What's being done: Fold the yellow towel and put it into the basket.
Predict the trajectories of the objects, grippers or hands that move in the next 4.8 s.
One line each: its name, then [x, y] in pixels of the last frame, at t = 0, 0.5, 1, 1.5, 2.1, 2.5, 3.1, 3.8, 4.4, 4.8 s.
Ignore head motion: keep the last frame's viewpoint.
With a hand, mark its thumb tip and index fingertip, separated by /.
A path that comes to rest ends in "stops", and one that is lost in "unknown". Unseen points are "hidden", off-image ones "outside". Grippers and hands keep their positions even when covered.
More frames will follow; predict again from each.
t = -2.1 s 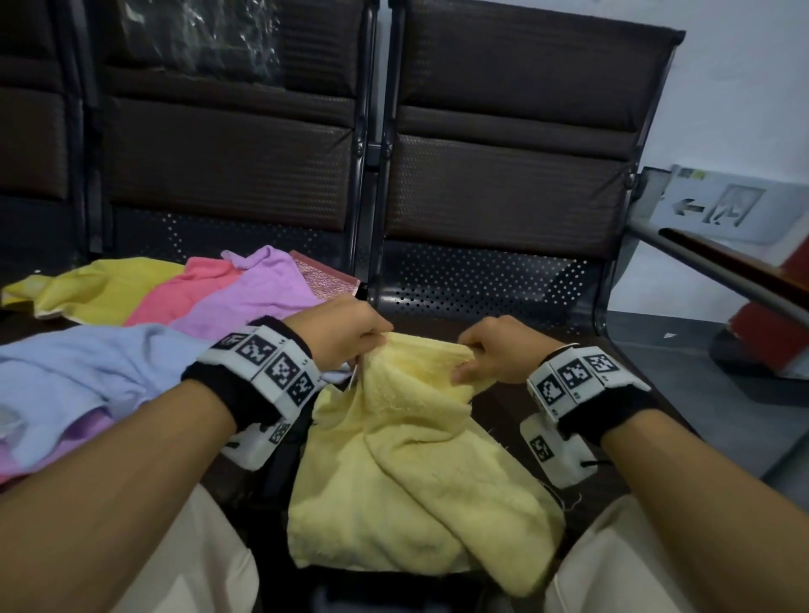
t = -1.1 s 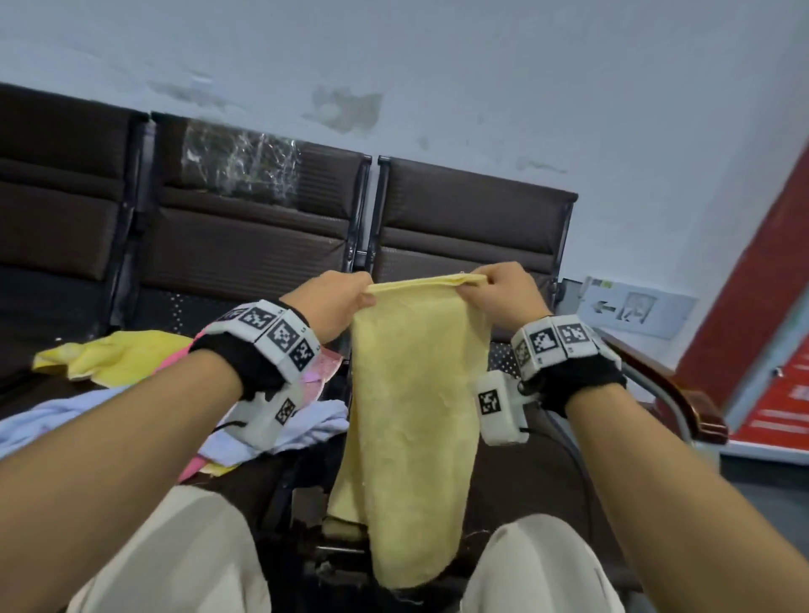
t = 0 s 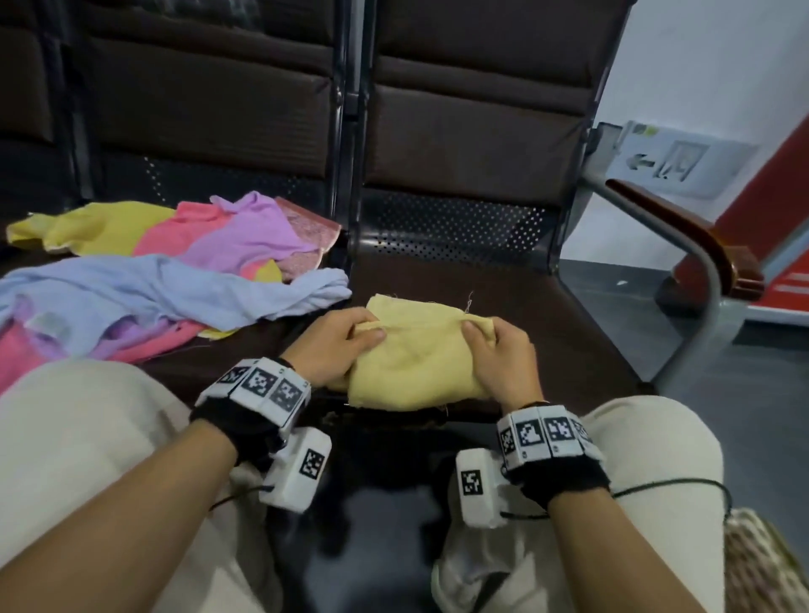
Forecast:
pale yellow towel: [417, 354] [419, 327] [417, 333] [424, 333] [405, 328] [403, 337] [471, 314] outside outside outside
left hand: [383, 330]/[380, 336] [382, 276]/[390, 270] [403, 329]/[408, 317] [382, 349]/[384, 351] [374, 307]/[377, 302] [376, 317]/[377, 316] [462, 354]/[465, 319] outside/[792, 513] outside [698, 559]/[705, 569]
right hand: [466, 323]/[480, 352] [455, 288]/[464, 296] [439, 378]/[437, 355] [461, 359]/[445, 351] [439, 320]/[448, 319] [436, 314]/[459, 331] [496, 264]/[520, 243] outside outside outside

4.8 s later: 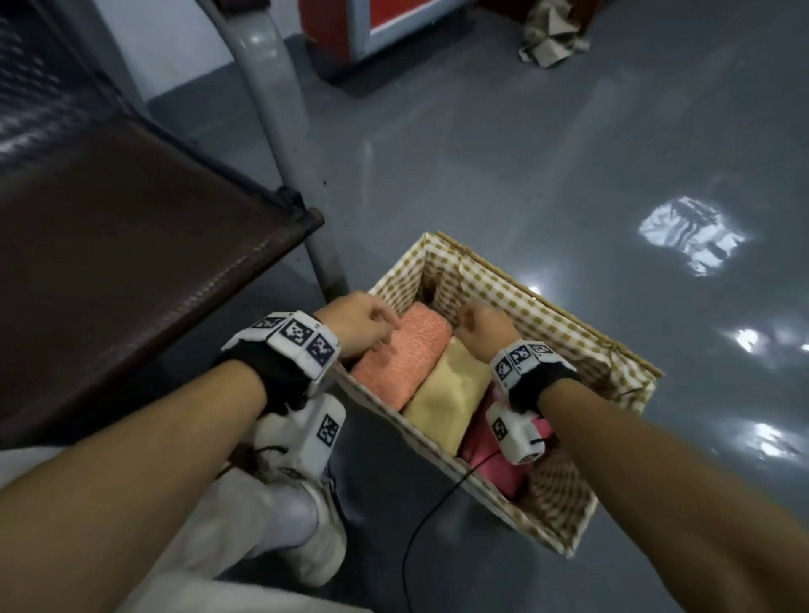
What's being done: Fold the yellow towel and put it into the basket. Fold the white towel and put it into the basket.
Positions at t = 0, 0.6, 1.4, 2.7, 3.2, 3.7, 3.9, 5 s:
left hand: [390, 325]/[400, 326] outside outside outside outside outside outside outside
right hand: [459, 325]/[456, 321] outside outside outside outside outside outside outside

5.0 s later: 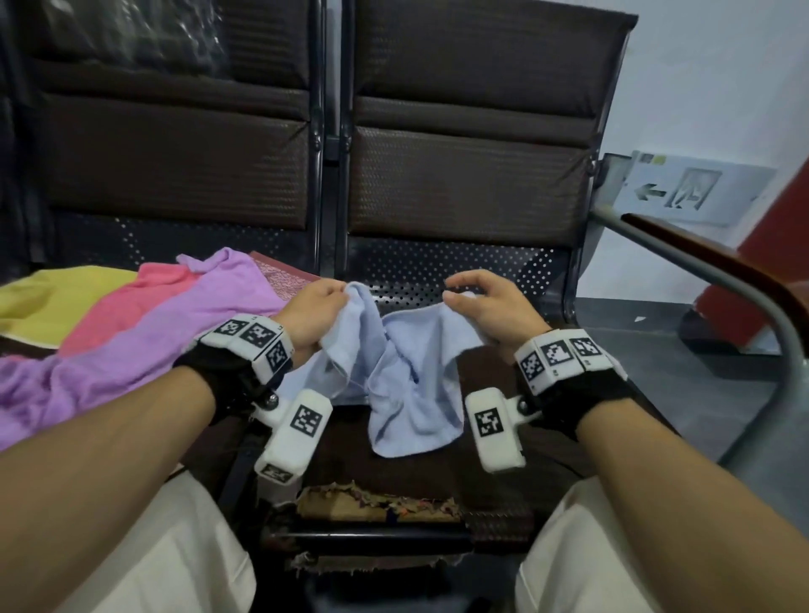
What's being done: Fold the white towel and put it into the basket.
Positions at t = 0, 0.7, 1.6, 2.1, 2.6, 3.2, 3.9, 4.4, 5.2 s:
bluish-white towel: [394, 367] [389, 367] [374, 376] [375, 379] [378, 380] [348, 365] [334, 403] [345, 403] [355, 407]
left hand: [351, 295]/[363, 302] [356, 312]/[362, 283] [367, 292]/[364, 278] [353, 308]/[361, 304] [370, 299]/[379, 312] [290, 287]/[308, 282] [209, 322]/[240, 339] [240, 329]/[241, 341] [263, 322]/[263, 336]
right hand: [441, 296]/[444, 289] [416, 314]/[420, 316] [376, 330]/[376, 343] [370, 327]/[370, 329] [372, 314]/[373, 318] [396, 364]/[418, 363] [469, 387]/[464, 388] [472, 384]/[493, 383] [485, 400]/[484, 387]

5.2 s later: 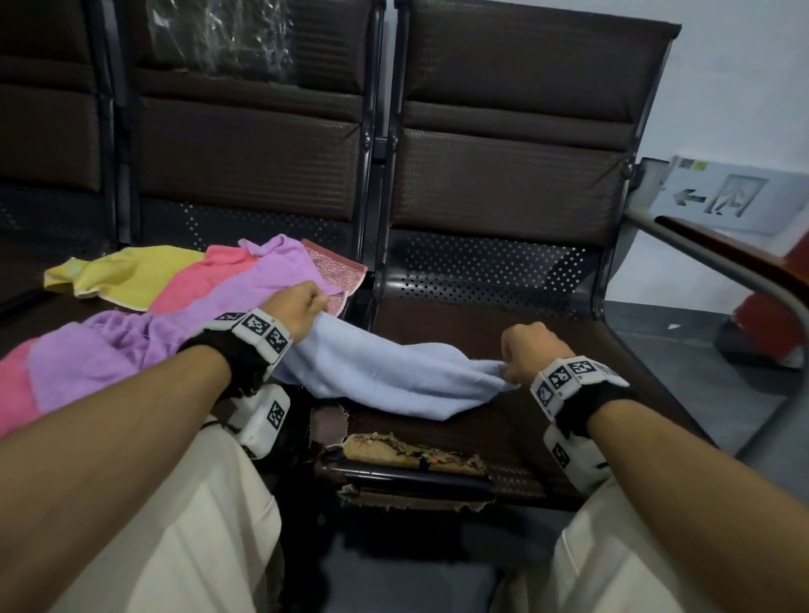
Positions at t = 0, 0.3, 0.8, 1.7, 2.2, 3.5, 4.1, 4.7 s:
bluish-white towel: [394, 373] [396, 371] [398, 364] [442, 326] [452, 296] [399, 377] [419, 354] [426, 368]
left hand: [320, 294]/[319, 306] [309, 291]/[305, 306] [298, 282]/[300, 283] [326, 242]/[344, 238] [296, 134]/[307, 123] [368, 266]/[389, 268] [374, 233]/[389, 224] [410, 268]/[426, 268]
right hand: [511, 375]/[510, 364] [510, 364]/[503, 371] [536, 350]/[512, 361] [561, 243]/[554, 239] [638, 147]/[633, 163] [430, 361]/[445, 369] [473, 257]/[450, 252] [441, 278]/[437, 286]

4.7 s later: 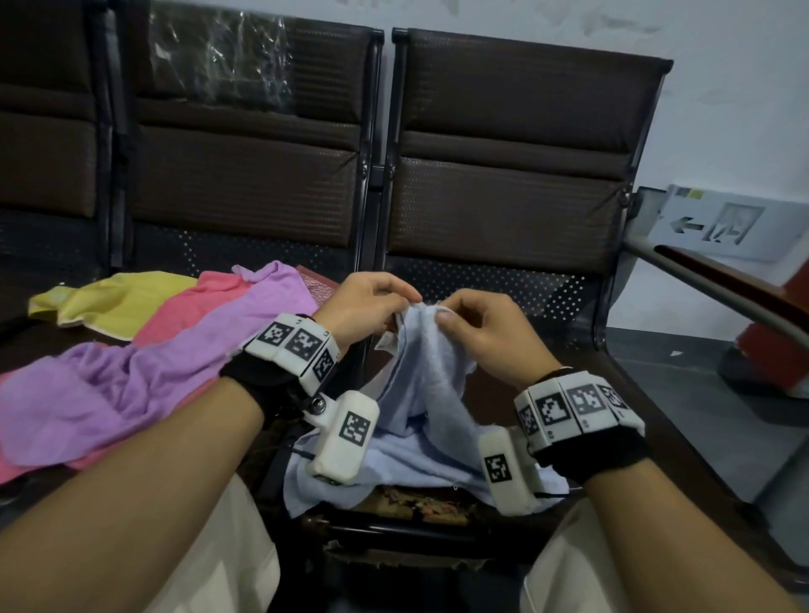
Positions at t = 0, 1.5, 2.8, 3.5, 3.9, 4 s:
bluish-white towel: [420, 411] [418, 388] [467, 453] [460, 430] [447, 424] [444, 423]
left hand: [404, 303]/[421, 303] [413, 265]/[415, 249] [411, 405]/[419, 406] [420, 361]/[417, 368] [416, 390]/[408, 359] [414, 395]/[410, 359]
right hand: [436, 314]/[431, 323] [482, 269]/[477, 270] [532, 418]/[528, 407] [516, 429]/[512, 406] [494, 435]/[489, 416] [479, 465]/[472, 435]

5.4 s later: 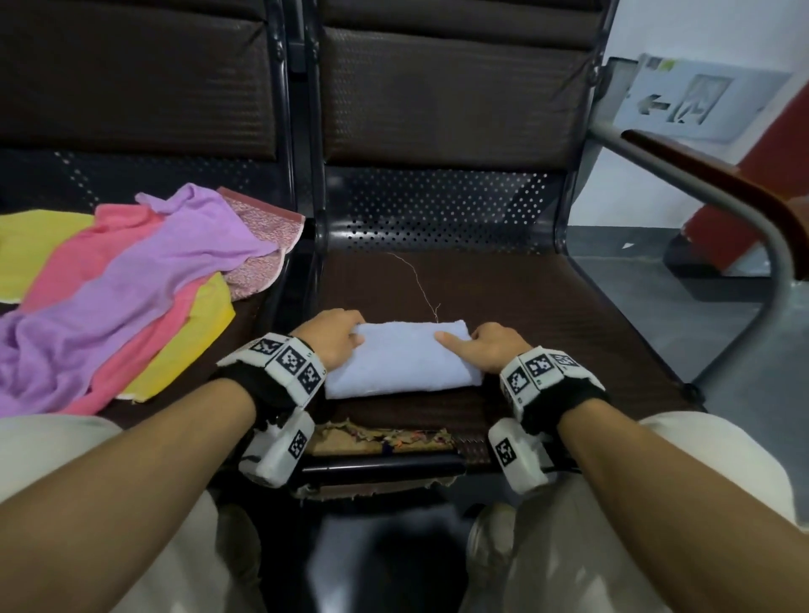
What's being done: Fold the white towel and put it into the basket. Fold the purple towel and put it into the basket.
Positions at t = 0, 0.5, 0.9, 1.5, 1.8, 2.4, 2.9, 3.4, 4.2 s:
bluish-white towel: [402, 358] [422, 333] outside outside outside outside hidden hidden hidden
purple towel: [126, 288] [126, 288] [126, 288] [126, 288] [126, 288] [126, 288] [126, 288] [126, 288] [146, 300]
left hand: [360, 335]/[361, 330] [452, 350]/[434, 272] [717, 317]/[665, 293] outside outside outside [559, 308]/[561, 303] [190, 314]/[195, 299] [80, 345]/[84, 347]
right hand: [437, 333]/[471, 343] [443, 298]/[469, 266] outside outside outside outside [599, 302]/[588, 300] [253, 299]/[259, 298] [201, 326]/[196, 309]

